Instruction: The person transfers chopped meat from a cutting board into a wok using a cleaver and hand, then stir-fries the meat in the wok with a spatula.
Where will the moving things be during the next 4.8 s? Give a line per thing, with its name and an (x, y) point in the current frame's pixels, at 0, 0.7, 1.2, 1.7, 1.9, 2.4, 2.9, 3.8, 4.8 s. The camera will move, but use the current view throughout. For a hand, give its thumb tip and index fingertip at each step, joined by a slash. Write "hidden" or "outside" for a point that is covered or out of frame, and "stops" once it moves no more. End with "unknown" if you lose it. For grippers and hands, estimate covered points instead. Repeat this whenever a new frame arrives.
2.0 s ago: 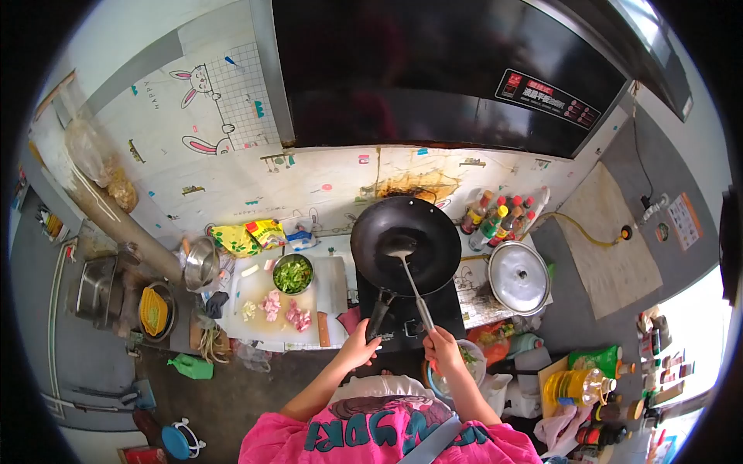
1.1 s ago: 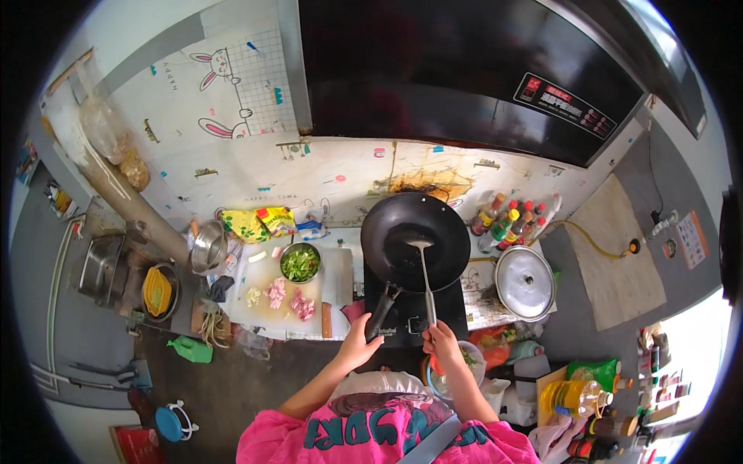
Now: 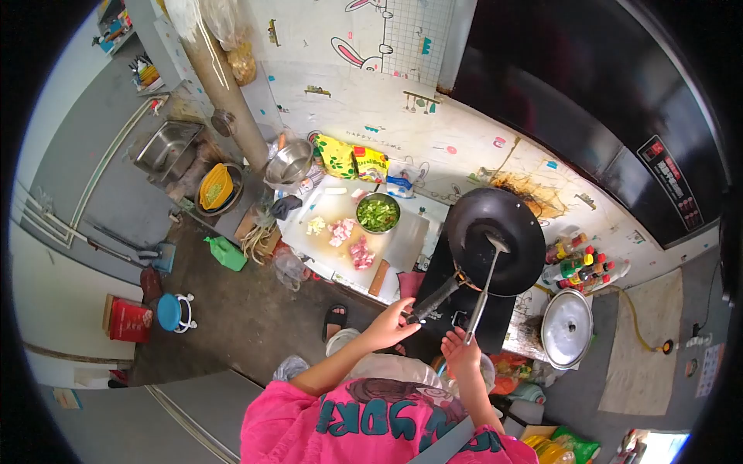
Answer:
cleaver with wooden handle: (402, 246) (402, 246) (402, 246) (402, 246) (402, 246) (405, 244) (401, 260) (354, 261) (352, 257)
left hand: (416, 328)/(413, 299) (319, 272)/(321, 264) (330, 255)/(334, 249) (329, 264)/(327, 266) (309, 273)/(309, 274) (348, 236)/(350, 228) (369, 223)/(373, 218) (320, 252)/(322, 246) (337, 230)/(341, 216)
right hand: (473, 332)/(457, 329) (363, 290)/(358, 289) (345, 268)/(343, 269) (334, 274)/(334, 276) (340, 273)/(342, 274) (371, 281)/(393, 269) (371, 298)/(386, 291) (346, 304)/(350, 308) (334, 287)/(334, 291)

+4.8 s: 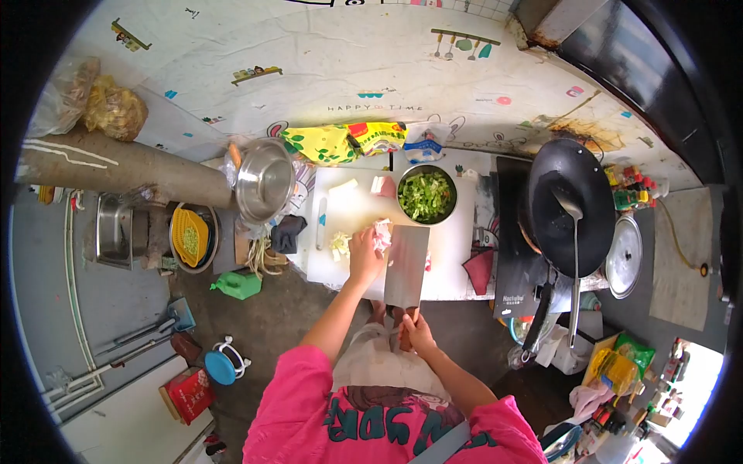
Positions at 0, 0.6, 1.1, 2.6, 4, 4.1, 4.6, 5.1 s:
cleaver with wooden handle: (406, 269) (405, 265) (394, 261) (588, 288) (547, 317) (487, 321) (357, 278) (355, 251)
pale fatty pork pieces: (381, 235) (383, 231) (386, 234) (556, 229) (552, 204) stops
left hand: (377, 250)/(374, 229) (386, 243)/(379, 218) (389, 245)/(380, 222) (571, 276)/(597, 241) (476, 297)/(485, 255) (395, 298)/(404, 258) (332, 292)/(338, 287) (355, 288)/(360, 283)
right hand: (404, 315)/(404, 317) (394, 312)/(394, 313) (388, 309)/(389, 309) (566, 336)/(559, 337) (526, 388)/(521, 373) (479, 391)/(475, 378) (362, 333)/(370, 328) (355, 306)/(369, 296)

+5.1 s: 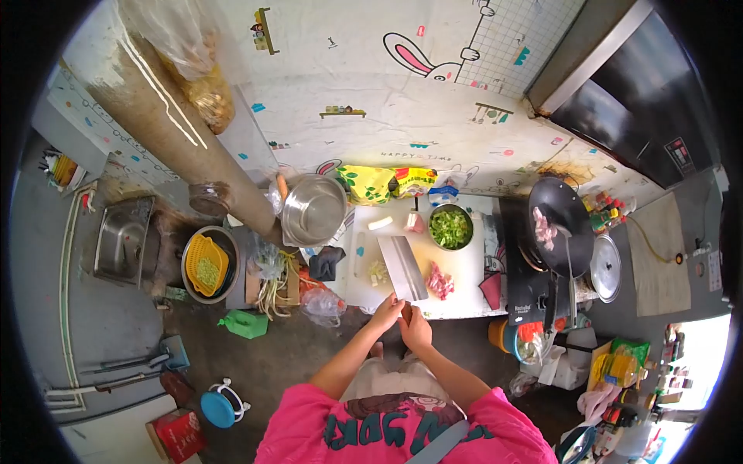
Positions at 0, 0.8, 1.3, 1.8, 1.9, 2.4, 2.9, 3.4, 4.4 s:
cleaver with wooden handle: (403, 269) (404, 258) (403, 258) (410, 272) (417, 274) (469, 301) (461, 303) (439, 290) (402, 287)
red lean pork pieces: (440, 282) (440, 282) (440, 282) (440, 282) (440, 282) (440, 282) (440, 282) (425, 279) (391, 276)
left hand: (405, 300)/(407, 296) (410, 297)/(410, 291) (403, 300)/(400, 290) (378, 300)/(374, 290) (379, 301)/(375, 291) (402, 304)/(400, 294) (394, 310)/(396, 294) (386, 312)/(393, 298) (386, 268)/(384, 259)
right hand: (400, 319)/(411, 310) (403, 302)/(411, 293) (404, 301)/(412, 294) (410, 323)/(419, 317) (416, 326)/(422, 326) (462, 342)/(459, 337) (446, 339)/(445, 342) (430, 327)/(432, 330) (397, 329)/(400, 329)

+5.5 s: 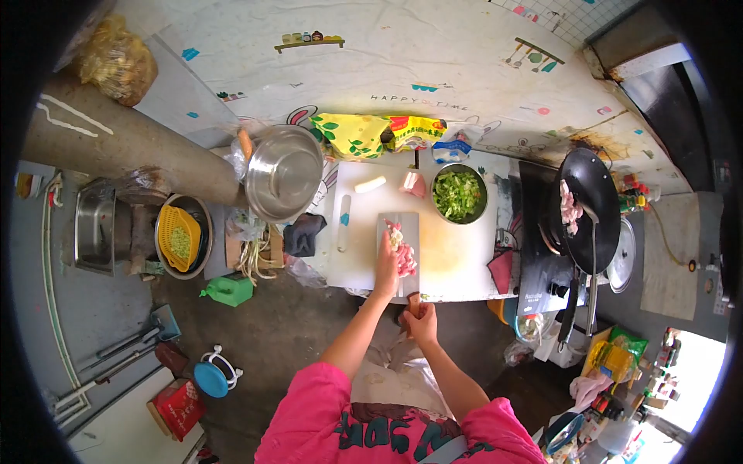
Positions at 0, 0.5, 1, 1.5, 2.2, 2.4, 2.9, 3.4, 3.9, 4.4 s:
cleaver with wooden handle: (401, 258) (409, 247) stops
pale fatty pork pieces: (569, 209) (569, 209) (569, 209) (569, 209) (569, 209) (569, 209) (569, 209) (569, 209) (572, 214) (575, 224)
red lean pork pieces: (404, 255) (414, 246) stops
left hand: (400, 246)/(398, 228) (408, 245)/(402, 223) (409, 245)/(413, 235) (399, 250)/(406, 241) (387, 236)/(386, 235) (420, 241)/(425, 226) (515, 335)/(522, 325) (572, 347)/(572, 329) (574, 331)/(569, 314) (572, 330)/(566, 313)
right hand: (404, 313)/(419, 306) (421, 302)/(436, 292) (425, 298)/(438, 286) (425, 302)/(439, 286) (429, 308)/(442, 289) (464, 329)/(473, 315) (593, 333)/(615, 326) (604, 321)/(611, 308) (608, 333)/(617, 317) (611, 335)/(618, 321)

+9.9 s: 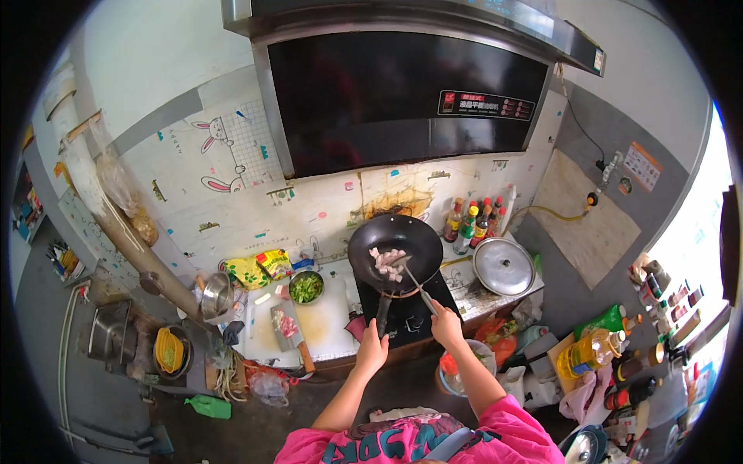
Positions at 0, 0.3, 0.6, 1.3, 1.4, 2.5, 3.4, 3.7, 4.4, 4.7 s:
right hand: (433, 317)/(434, 300) (431, 312)/(431, 296) (427, 315)/(427, 298) (427, 319)/(425, 300) (430, 319)/(429, 300) (426, 300)/(427, 284) (422, 299)/(424, 285) (429, 296)/(429, 282) (442, 309)/(442, 292) (449, 310)/(448, 294)

